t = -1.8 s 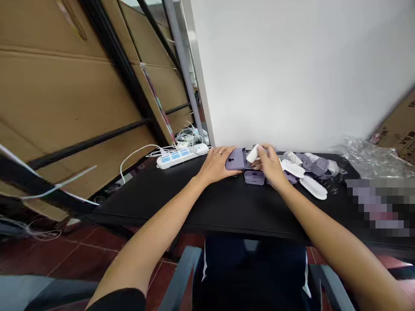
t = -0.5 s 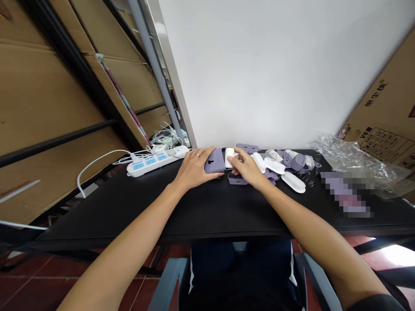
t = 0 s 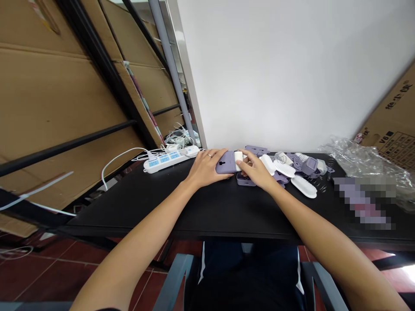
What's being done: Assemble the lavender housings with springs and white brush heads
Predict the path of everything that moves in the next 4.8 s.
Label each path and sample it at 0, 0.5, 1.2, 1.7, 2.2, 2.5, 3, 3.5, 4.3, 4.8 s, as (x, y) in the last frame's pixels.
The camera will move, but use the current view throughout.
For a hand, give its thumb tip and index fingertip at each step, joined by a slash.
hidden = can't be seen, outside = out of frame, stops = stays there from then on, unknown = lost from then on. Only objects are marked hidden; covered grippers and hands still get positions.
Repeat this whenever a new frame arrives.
lavender perforated housing: (226, 162) (226, 162) (190, 147) (196, 151) (196, 145) (196, 143) (206, 150) (213, 151) (192, 147) (172, 147)
small white roller: (239, 160) (239, 160) hidden hidden hidden (198, 135) (212, 145) (219, 146) hidden hidden
clear plastic cap: hidden hidden (220, 158) (220, 158) (220, 158) (214, 161) (226, 143) (222, 145) (183, 131) (196, 131)
white oval brush head: (267, 164) (267, 164) (267, 164) (267, 164) (267, 164) (267, 164) (267, 164) (267, 164) (267, 164) (259, 158)
lavender base cap: hidden hidden (223, 170) (213, 174) (202, 179) stops
left hand: (230, 174)/(228, 150) (228, 171)/(226, 150) (185, 134)/(184, 132) (188, 137)/(199, 142) unknown
right hand: (237, 161)/(236, 152) (237, 162)/(234, 151) (240, 165)/(237, 161) (218, 184)/(215, 172) (218, 163)/(220, 156) (218, 163)/(219, 157) (225, 141)/(227, 138) (221, 142)/(225, 138) (227, 148)/(224, 148) (237, 160)/(240, 156)

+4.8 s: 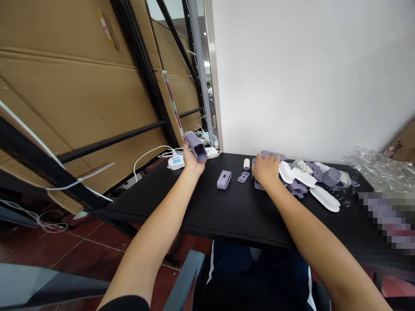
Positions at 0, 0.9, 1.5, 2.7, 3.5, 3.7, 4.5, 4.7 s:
lavender perforated housing: (196, 147) (247, 150) (250, 150) (241, 150) (248, 153) (239, 151) (223, 148) (224, 152)
clear plastic cap: (221, 134) (242, 136) (245, 132) hidden hidden hidden hidden hidden
white oval brush head: (268, 163) (267, 152) (261, 155) (250, 152) (256, 150) (240, 141) (218, 141) (222, 145)
left hand: (188, 139)/(196, 142) (245, 139)/(240, 135) (247, 141)/(246, 131) (240, 141)/(248, 142) (249, 142)/(257, 142) (232, 136)/(243, 138) (212, 140)/(222, 143) (217, 143)/(223, 148)
right hand: (254, 164)/(258, 160) (273, 139)/(262, 145) (263, 146)/(259, 146) (244, 160)/(250, 138) (246, 159)/(257, 134) (252, 153)/(255, 139) (229, 179)/(229, 168) (250, 168)/(250, 166)

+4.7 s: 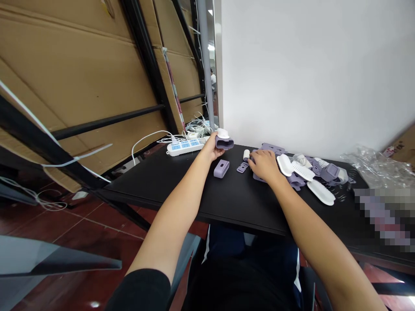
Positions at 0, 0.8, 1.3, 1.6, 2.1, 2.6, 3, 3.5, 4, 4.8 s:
lavender perforated housing: (224, 142) (233, 154) (234, 155) (234, 157) (225, 148) stops
white oval brush head: (222, 134) hidden hidden hidden (228, 145) stops
small flat lavender plate: (243, 167) (238, 165) (237, 168) (242, 157) (249, 139) (248, 140) (248, 136) (252, 139) (250, 136) (253, 139)
left hand: (217, 132)/(223, 137) (236, 136)/(238, 135) (237, 137)/(239, 138) (241, 137)/(242, 141) (249, 142)/(250, 139) (251, 141)/(250, 138) (247, 138)/(250, 132) (249, 141)/(253, 135) (251, 142)/(254, 138) (252, 145)/(255, 137)
right hand: (249, 158)/(250, 157) (241, 168)/(238, 169) (235, 172)/(237, 168) (247, 154)/(245, 154) (270, 147)/(275, 144) (270, 148)/(274, 151) (251, 145)/(253, 139) (255, 144)/(254, 140) (255, 143)/(254, 141) (253, 144)/(252, 144)

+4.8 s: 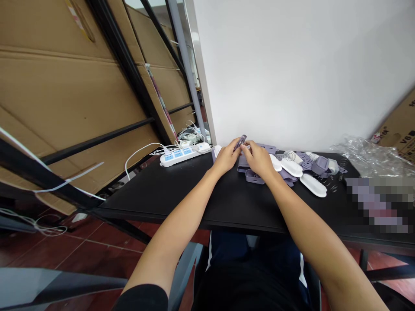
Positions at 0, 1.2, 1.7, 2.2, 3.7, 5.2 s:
left hand: (241, 147)/(244, 139) (241, 148)/(244, 138) (240, 148)/(243, 137) (240, 148)/(243, 137) (239, 152)/(242, 140) (242, 149)/(244, 148)

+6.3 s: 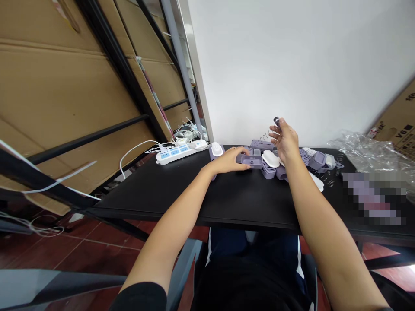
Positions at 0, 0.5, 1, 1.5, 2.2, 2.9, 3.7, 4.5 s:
small flat lavender plate: (277, 122) (276, 120) (276, 120) (271, 120) (265, 125) (266, 126) (263, 119) (251, 119)
metal coil spring: (267, 137) (264, 135) (264, 136) (260, 136) (252, 137) (259, 141) (256, 130) (251, 130)
lavender base cap: (250, 160) (245, 149) (245, 149) (243, 147) (239, 145) (243, 158) (241, 152) (249, 151)
left hand: (249, 168)/(249, 158) (248, 154)/(246, 145) (248, 154)/(245, 144) (246, 150)/(244, 142) (243, 142)/(240, 142) (249, 153)/(250, 145) (246, 149)/(247, 141) unknown
right hand: (280, 116)/(276, 124) (279, 116)/(275, 123) (278, 115)/(275, 120) (274, 117)/(271, 119) (263, 123)/(260, 121) (261, 124)/(264, 120) (244, 137)/(242, 141) (250, 142)/(248, 144)

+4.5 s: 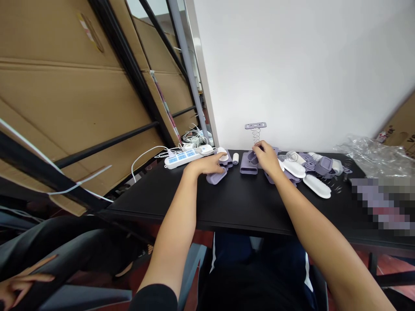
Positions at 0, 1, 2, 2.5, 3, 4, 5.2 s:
lavender perforated housing: (224, 158) (224, 158) (224, 158) (227, 160) (218, 144) (217, 136) hidden
white oval brush head: (222, 153) (222, 153) (222, 153) (224, 155) (211, 141) (209, 137) hidden
small flat lavender plate: (255, 125) (234, 143) (254, 123) (244, 130) (240, 133) (228, 148) (236, 151)
metal coil spring: (255, 136) hidden (255, 134) (248, 140) (244, 143) hidden hidden
lavender base cap: hidden (220, 146) (230, 178) stops
lavender base cap: (254, 156) (248, 162) (255, 158) (254, 158) (249, 160) (244, 164) (244, 160)
right hand: (254, 147)/(253, 149) (247, 162)/(247, 167) (254, 148)/(254, 152) (252, 153)/(251, 154) (247, 155)/(247, 157) (239, 163)/(242, 164) (238, 158)/(242, 158)

